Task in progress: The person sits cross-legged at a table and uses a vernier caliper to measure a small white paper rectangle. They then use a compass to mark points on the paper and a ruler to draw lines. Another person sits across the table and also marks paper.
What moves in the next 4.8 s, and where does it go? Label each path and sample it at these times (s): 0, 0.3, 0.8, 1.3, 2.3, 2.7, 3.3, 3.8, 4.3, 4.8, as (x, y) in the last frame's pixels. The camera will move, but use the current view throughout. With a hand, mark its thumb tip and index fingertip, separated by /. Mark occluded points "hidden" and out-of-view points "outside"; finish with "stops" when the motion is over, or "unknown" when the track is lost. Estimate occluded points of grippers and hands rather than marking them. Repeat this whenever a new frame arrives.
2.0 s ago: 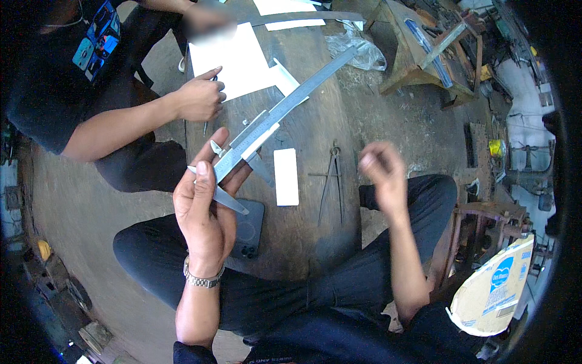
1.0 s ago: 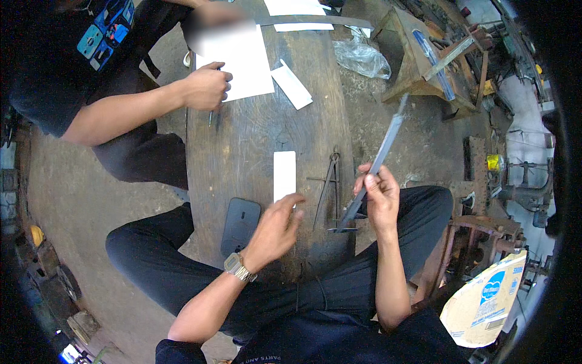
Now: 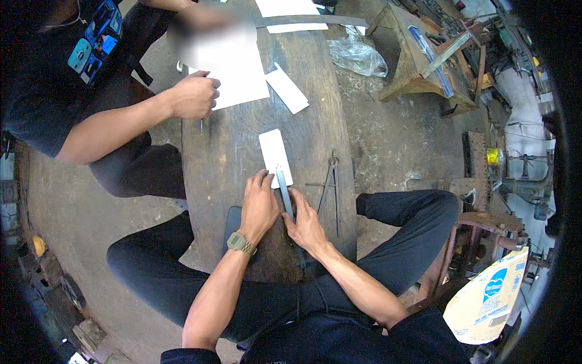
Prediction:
steel vernier caliper: (290, 214) (288, 213) (288, 214) (298, 205) (287, 219) stops
left hand: (270, 192)/(269, 174) (273, 191)/(270, 173) (273, 194)/(270, 176) (273, 198)/(271, 179) (278, 197)/(274, 176) (277, 201)/(276, 177) stops
right hand: (286, 213)/(293, 187) (286, 216)/(292, 196) (285, 220)/(292, 201) (296, 212)/(301, 194) (287, 209)/(292, 204) (285, 221)/(293, 200) (285, 224)/(292, 202) stops

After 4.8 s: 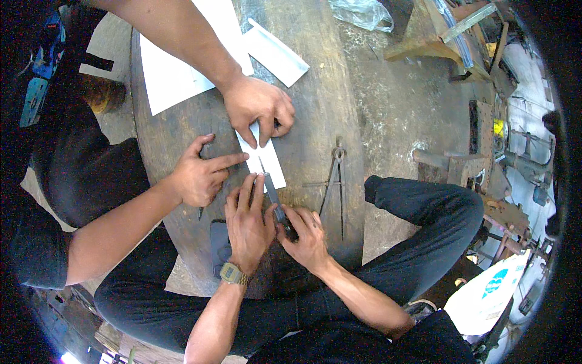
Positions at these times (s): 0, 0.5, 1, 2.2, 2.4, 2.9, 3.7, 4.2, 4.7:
steel vernier caliper: (282, 217) (282, 218) (281, 218) (280, 217) (280, 217) (281, 217) (282, 236) stops
metal divider compass: (336, 184) (336, 184) (336, 184) (336, 184) (336, 184) (336, 184) (336, 184) (333, 180) (363, 142)
right hand: (282, 227)/(285, 206) (280, 226)/(284, 204) (279, 224)/(284, 203) (277, 225)/(283, 202) (277, 225)/(283, 203) (276, 224)/(282, 204) (304, 217)/(315, 200) (337, 209)/(341, 202) (311, 165)/(329, 144)

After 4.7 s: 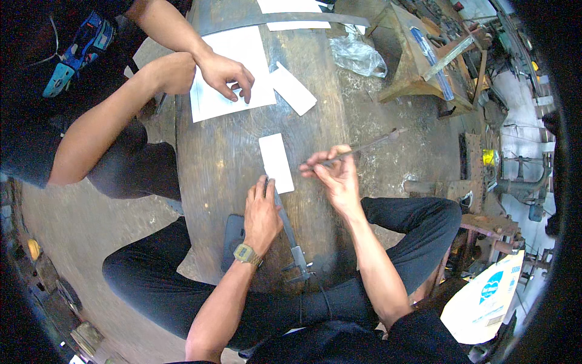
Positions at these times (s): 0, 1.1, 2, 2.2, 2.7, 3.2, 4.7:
small white paper rectangle: (276, 163) (278, 164) (278, 164) (278, 164) (278, 164) (277, 164) (281, 175)
metal divider compass: (353, 152) (321, 137) (316, 131) (316, 131) (316, 129) (310, 131) (284, 139)
left hand: (276, 209)/(272, 180) (280, 200)/(277, 176) (280, 199)/(277, 176) (280, 199)/(277, 176) (280, 199)/(277, 176) (279, 199)/(277, 176) (274, 146)/(275, 141)
right hand: (315, 169)/(329, 155) (285, 156)/(288, 145) (282, 153)/(285, 144) (282, 153)/(284, 144) (280, 155)/(283, 143) (278, 156)/(279, 147) (318, 156)/(322, 136)

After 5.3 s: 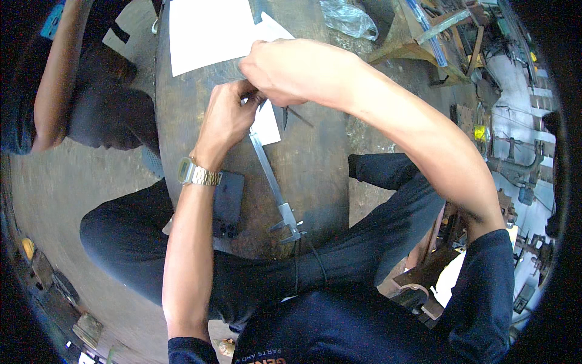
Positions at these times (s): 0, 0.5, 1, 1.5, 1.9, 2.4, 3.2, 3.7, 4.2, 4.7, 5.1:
small white paper rectangle: (266, 121) (265, 115) (263, 112) (263, 113) (267, 115) (266, 112) (267, 112) (269, 120) (296, 101) (291, 109) (263, 120)
metal divider compass: (284, 109) (278, 104) (278, 102) (278, 103) (281, 104) (285, 102) (288, 102) (288, 103) (311, 91) (323, 93) (282, 111)
left hand: (258, 93)/(257, 87) (253, 89)/(249, 83) (237, 117)/(232, 115) (242, 114)/(238, 110) (261, 81)/(255, 72) (250, 135)/(239, 117) (249, 131)/(237, 110) (270, 84)/(273, 71) (268, 104)/(263, 100) (271, 86)/(266, 78) (241, 110)/(231, 103)
right hand: (266, 82)/(269, 73) (273, 81)/(271, 79) (280, 85)/(277, 84) (285, 89)/(281, 88) (291, 89)/(290, 88) (289, 90)/(293, 88) (292, 91)/(295, 90) (297, 92)/(298, 92) (320, 86)/(322, 81) (333, 81)/(329, 70) (287, 101)/(294, 96)

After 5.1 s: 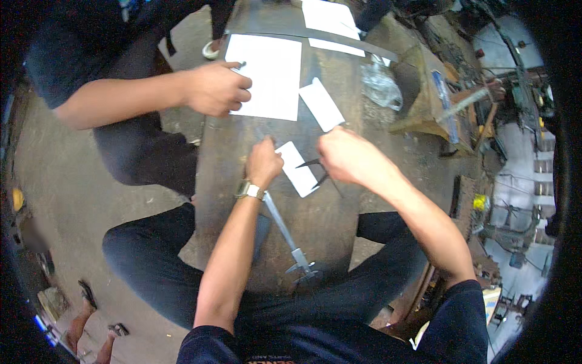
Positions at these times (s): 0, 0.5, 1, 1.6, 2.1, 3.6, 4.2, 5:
small white paper rectangle: (296, 168) (298, 167) (301, 167) (298, 166) (310, 163) (312, 175) (295, 184) (280, 207)
metal divider compass: (321, 168) (318, 165) (319, 166) (321, 168) (358, 170) hidden hidden (367, 197)
left hand: (279, 155)/(271, 146) (278, 168)/(269, 161) (278, 162)/(273, 159) (292, 187)/(286, 191) (298, 180)/(294, 186) (305, 201)/(303, 189) (278, 205)/(275, 196) (245, 199)/(243, 199)
right hand: (327, 161)/(333, 158) (323, 155)/(326, 152) (325, 155)/(327, 154) (327, 156)/(328, 155) (362, 162)/(364, 158) (357, 189)/(341, 178) (307, 222)/(301, 196) (330, 214)/(322, 201)

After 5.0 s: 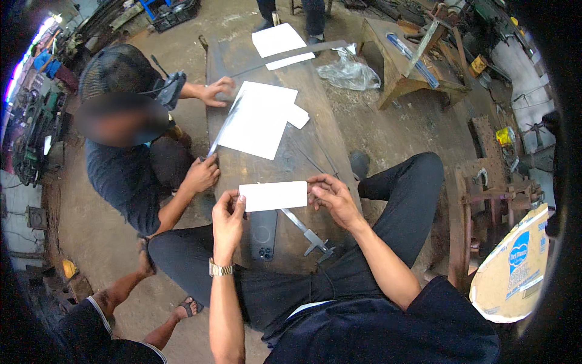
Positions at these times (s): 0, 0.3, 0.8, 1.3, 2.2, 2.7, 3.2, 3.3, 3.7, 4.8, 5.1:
small white paper rectangle: (273, 196) (288, 185) (282, 170) (291, 174) (298, 178) stops
left hand: (244, 196)/(245, 198) (266, 173)/(264, 175) (282, 171)/(280, 164) (289, 178)/(286, 171) (270, 198)/(270, 189) (275, 201)/(276, 193) (284, 202)/(284, 195) (278, 203)/(277, 195) (282, 202)/(281, 195) (272, 199)/(267, 196) (277, 205)/(272, 201)
right hand: (313, 188)/(308, 183) (308, 207)/(309, 203) (300, 207)/(302, 204) (301, 205)/(301, 202) (306, 198)/(310, 187) (319, 194)/(319, 186) (323, 195)/(323, 191) (319, 195)/(319, 190) (318, 191)/(318, 184) (310, 237)/(316, 224) (320, 237)/(318, 228)

